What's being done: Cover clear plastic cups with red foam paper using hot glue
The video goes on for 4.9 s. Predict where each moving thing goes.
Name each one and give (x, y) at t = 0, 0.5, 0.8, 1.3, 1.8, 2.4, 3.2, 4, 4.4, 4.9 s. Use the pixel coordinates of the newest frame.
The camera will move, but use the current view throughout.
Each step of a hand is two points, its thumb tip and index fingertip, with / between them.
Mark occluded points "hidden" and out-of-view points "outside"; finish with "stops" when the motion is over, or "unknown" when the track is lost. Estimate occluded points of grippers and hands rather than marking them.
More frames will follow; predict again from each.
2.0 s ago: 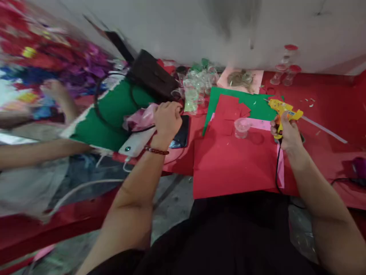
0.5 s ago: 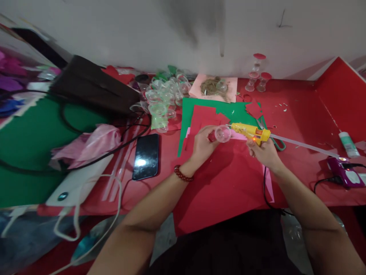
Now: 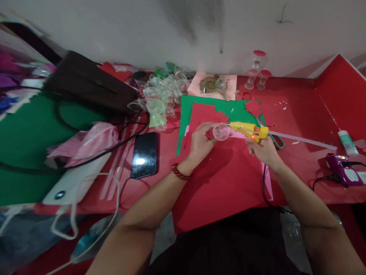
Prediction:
yellow hot glue gun: (251, 131) (251, 131) (250, 132) (249, 133) (251, 131) (252, 131) (250, 133) (246, 137) (271, 117) (292, 124)
clear hourglass-shaped plastic cup: (220, 132) (217, 129) (214, 128) (212, 126) (217, 131) (221, 134) (222, 134) (222, 136) (220, 132) (237, 150)
left hand: (219, 135)/(220, 128) (216, 134)/(216, 126) (217, 131)/(215, 125) (216, 130)/(212, 124) (217, 134)/(217, 126) (216, 136)/(219, 128) (217, 137)/(219, 129) (221, 136)/(222, 129) (222, 134)/(220, 128) (234, 155)/(237, 148)
right hand: (241, 135)/(251, 148) (240, 136)/(252, 151) (239, 136)/(251, 149) (238, 139)/(245, 145) (241, 136)/(248, 146) (239, 137)/(248, 146) (238, 138)/(247, 148) (234, 142)/(245, 149) (257, 123)/(264, 132) (284, 128)/(291, 132)

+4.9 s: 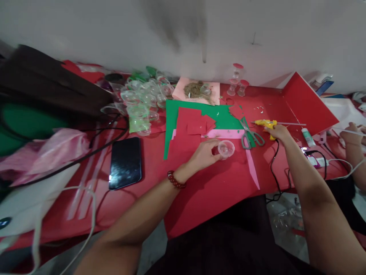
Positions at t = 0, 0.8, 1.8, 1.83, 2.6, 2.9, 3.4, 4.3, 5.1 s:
clear hourglass-shaped plastic cup: (225, 150) (225, 152) hidden hidden hidden hidden (217, 144) (219, 142) (212, 143)
small red foam square: (196, 126) (204, 124) (219, 148) (219, 148) (216, 149) (216, 149) (224, 146) (221, 128) (222, 132)
left hand: (222, 155)/(225, 148) (225, 159)/(224, 153) (225, 155)/(226, 147) (225, 156)/(226, 147) (225, 157)/(224, 147) (226, 158)/(223, 148) (224, 148)/(220, 143) (213, 136)/(211, 136) (213, 139)/(207, 129)
right hand: (262, 129)/(268, 132) (203, 123)/(203, 119) (228, 138)/(228, 139) (229, 137)/(228, 139) (217, 163)/(211, 141) (216, 166)/(212, 141) (215, 157)/(213, 127) (220, 151)/(217, 130) (220, 140)/(220, 141)

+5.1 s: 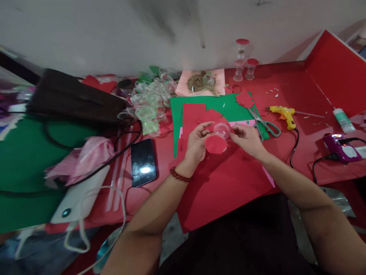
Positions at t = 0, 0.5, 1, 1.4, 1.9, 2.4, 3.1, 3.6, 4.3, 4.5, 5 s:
clear hourglass-shaped plastic cup: (218, 137) (220, 137) (220, 138) (224, 142) (226, 146) (226, 150) (227, 150) (229, 137) (219, 135) (221, 137) (221, 141)
small red foam square: (222, 127) (222, 127) (223, 128) (224, 131) (224, 134) (225, 135) (226, 136) (228, 146) (226, 137) (226, 136) (223, 133)
left hand: (218, 134)/(212, 123) (221, 135)/(215, 131) (223, 135)/(219, 132) (226, 140)/(222, 134) (220, 140)/(222, 135) (221, 141)/(223, 140) (221, 140)/(223, 139) (224, 139)/(222, 133) (224, 137)/(218, 133) (226, 139)/(217, 135) (227, 143)/(222, 136)
right hand: (226, 134)/(227, 135) (226, 134)/(232, 135) (227, 134)/(232, 136) (231, 136)/(233, 137) (231, 137)/(234, 140) (231, 140)/(233, 143) (230, 143)/(229, 142) (226, 132)/(234, 136) (220, 139)/(227, 138) (220, 139)/(226, 138) (227, 135)/(232, 137)

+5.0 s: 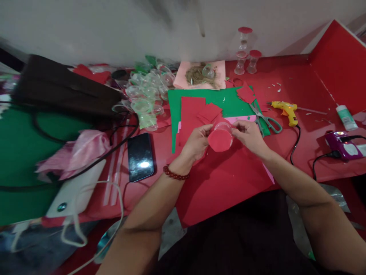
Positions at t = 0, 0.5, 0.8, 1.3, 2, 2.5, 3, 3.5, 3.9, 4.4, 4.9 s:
clear hourglass-shaped plastic cup: (221, 137) (222, 138) (225, 140) (225, 146) (226, 147) (221, 134) (226, 124) (222, 126) (222, 122) (221, 126) (220, 130)
small red foam square: (224, 128) (223, 125) (225, 126) (224, 128) (227, 131) (224, 125) (222, 134) (221, 136) (223, 132) (226, 129) (226, 125)
left hand: (227, 139)/(222, 132) (223, 135)/(220, 132) (220, 136)/(220, 136) (218, 133)/(215, 142) (223, 134)/(222, 132) (220, 130)/(217, 126) (219, 130)/(213, 121) (218, 132)/(211, 120) (217, 128)/(213, 122) (207, 119)/(214, 112) (218, 135)/(213, 108)

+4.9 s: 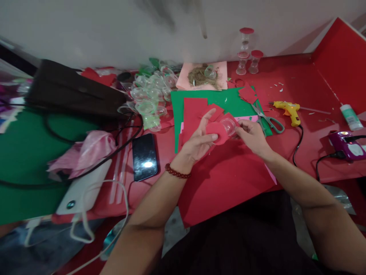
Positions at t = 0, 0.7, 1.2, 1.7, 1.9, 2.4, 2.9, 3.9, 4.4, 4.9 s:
clear hourglass-shaped plastic cup: (222, 131) (226, 140) (222, 131) (217, 123) (216, 123) (217, 124) (233, 118) (233, 121) (223, 125) (219, 122)
small red foam square: (228, 125) (228, 128) (228, 123) (226, 126) (225, 126) (226, 125) (227, 124) (226, 126) (226, 133) (227, 125)
left hand: (220, 135)/(215, 109) (228, 154)/(223, 112) (220, 138)/(215, 107) (206, 115)/(213, 116) (202, 112)/(215, 114) (208, 120)/(211, 107) (216, 118)/(217, 121) (221, 126)/(218, 128) (222, 127)/(217, 131) (220, 125)/(214, 127)
right hand: (231, 128)/(235, 133) (236, 127)/(237, 131) (246, 109)/(240, 118) (231, 123)/(234, 127) (231, 123)/(235, 129) (234, 119)/(235, 126) (233, 122)/(238, 126) (232, 122)/(239, 127) (229, 125)/(237, 132) (227, 127)/(234, 132)

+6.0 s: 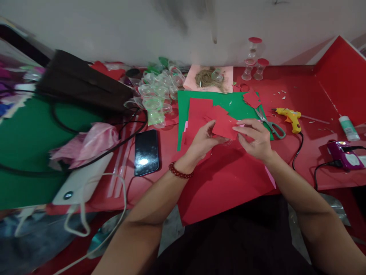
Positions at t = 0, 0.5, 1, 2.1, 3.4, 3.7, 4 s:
clear hourglass-shaped plastic cup: (222, 137) (225, 138) hidden (229, 143) (226, 138) (226, 138) (229, 140)
small red foam square: (225, 128) (228, 125) (228, 126) (234, 127) stops
right hand: (237, 133)/(230, 132) (240, 128)/(236, 129) (239, 132)/(236, 134) (242, 125)/(242, 125) (232, 133)/(234, 137) (233, 132)/(234, 139) (242, 127)/(240, 132)

